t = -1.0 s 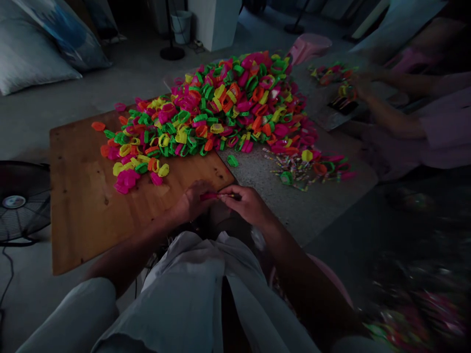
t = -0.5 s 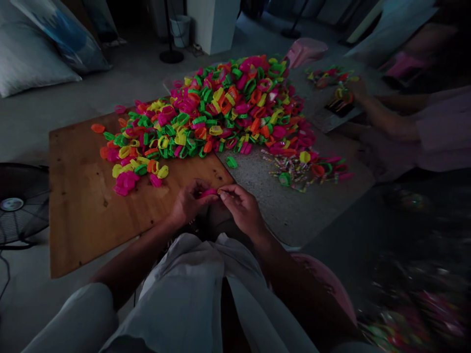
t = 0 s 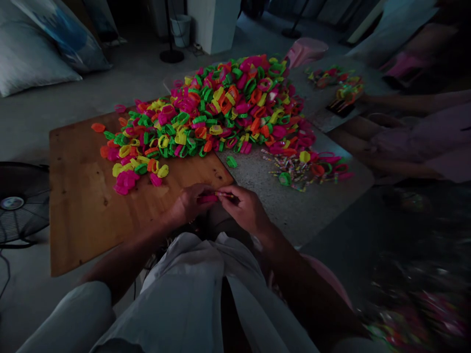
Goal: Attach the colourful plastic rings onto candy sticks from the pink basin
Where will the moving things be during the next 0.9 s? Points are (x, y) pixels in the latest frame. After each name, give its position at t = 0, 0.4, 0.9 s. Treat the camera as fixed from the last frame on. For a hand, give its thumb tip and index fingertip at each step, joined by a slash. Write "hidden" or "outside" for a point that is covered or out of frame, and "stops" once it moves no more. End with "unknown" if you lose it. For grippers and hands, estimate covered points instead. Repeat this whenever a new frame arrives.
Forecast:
left hand: (214, 202)/(214, 192) (214, 202)/(217, 198) (220, 204)/(216, 204)

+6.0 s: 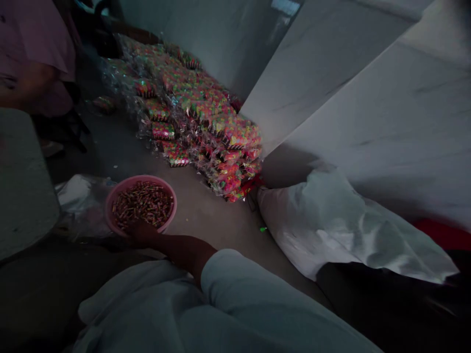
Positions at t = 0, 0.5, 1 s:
right hand: (126, 241)/(124, 231) (117, 247)/(118, 243) (2, 243)/(0, 241)

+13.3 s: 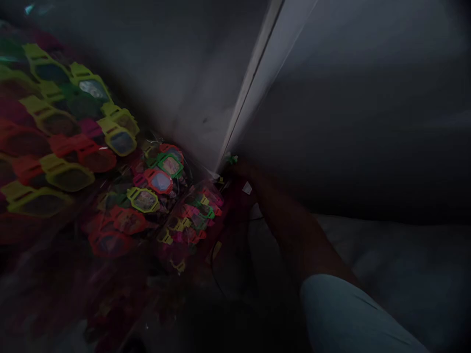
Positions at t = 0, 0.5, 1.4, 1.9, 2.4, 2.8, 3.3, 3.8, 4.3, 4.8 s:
candy stick with green and orange rings: hidden (277, 181) (187, 260) (118, 306) outside hidden hidden hidden hidden hidden
yellow plastic ring: (219, 180) hidden hidden hidden (251, 170) hidden hidden hidden hidden hidden

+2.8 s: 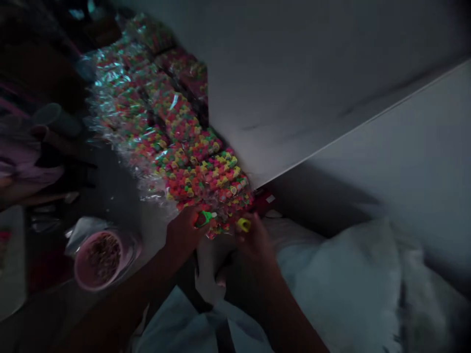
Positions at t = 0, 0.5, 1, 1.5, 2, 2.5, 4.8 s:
candy stick with green and orange rings: (205, 218) hidden hidden hidden hidden outside outside
yellow plastic ring: (244, 225) (178, 349) outside outside hidden hidden hidden

